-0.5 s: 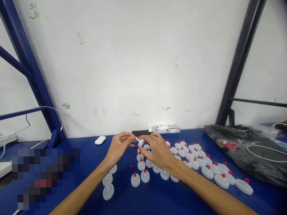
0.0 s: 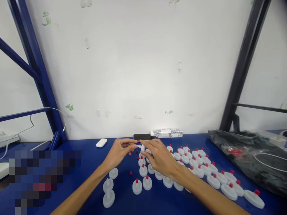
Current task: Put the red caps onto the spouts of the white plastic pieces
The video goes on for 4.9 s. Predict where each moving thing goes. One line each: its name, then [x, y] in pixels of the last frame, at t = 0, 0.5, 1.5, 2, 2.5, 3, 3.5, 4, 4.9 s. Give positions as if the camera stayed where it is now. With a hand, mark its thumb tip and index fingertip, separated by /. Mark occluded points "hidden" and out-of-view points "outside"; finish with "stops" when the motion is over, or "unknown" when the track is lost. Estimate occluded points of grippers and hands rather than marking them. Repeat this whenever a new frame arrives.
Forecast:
white plastic spout piece: [143, 148] [143, 148] [128, 154] stops
white plastic spout piece: [113, 173] [113, 173] [113, 173] [113, 173] [113, 173] [119, 168] [123, 169] [124, 166] [120, 176]
small red cap: [137, 146] [137, 148] hidden hidden [128, 150] stops
small red cap: [138, 158] [138, 158] [138, 158] [132, 159] [126, 160] [120, 161] [123, 162] [124, 160] [119, 169]
left hand: [138, 144]/[138, 143] [140, 148]/[139, 148] [131, 150]/[130, 145] [138, 158]/[138, 152] [122, 162]/[121, 161] [122, 165]/[122, 164] [125, 165]/[126, 163] [126, 163]/[127, 162] [121, 172]/[125, 168]
right hand: [143, 152]/[139, 141] [144, 152]/[136, 141] [147, 145]/[142, 143] [146, 148]/[141, 147] [146, 149]/[141, 148] [146, 150]/[140, 150] [145, 152]/[140, 154] stops

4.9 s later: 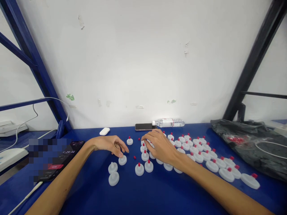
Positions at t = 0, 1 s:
white plastic spout piece: [122, 160] [133, 142]
small red cap: [122, 155] [132, 138]
left hand: [123, 157]/[127, 154] [133, 136]/[136, 137]
right hand: [147, 140]/[142, 142] [138, 148]/[139, 138]

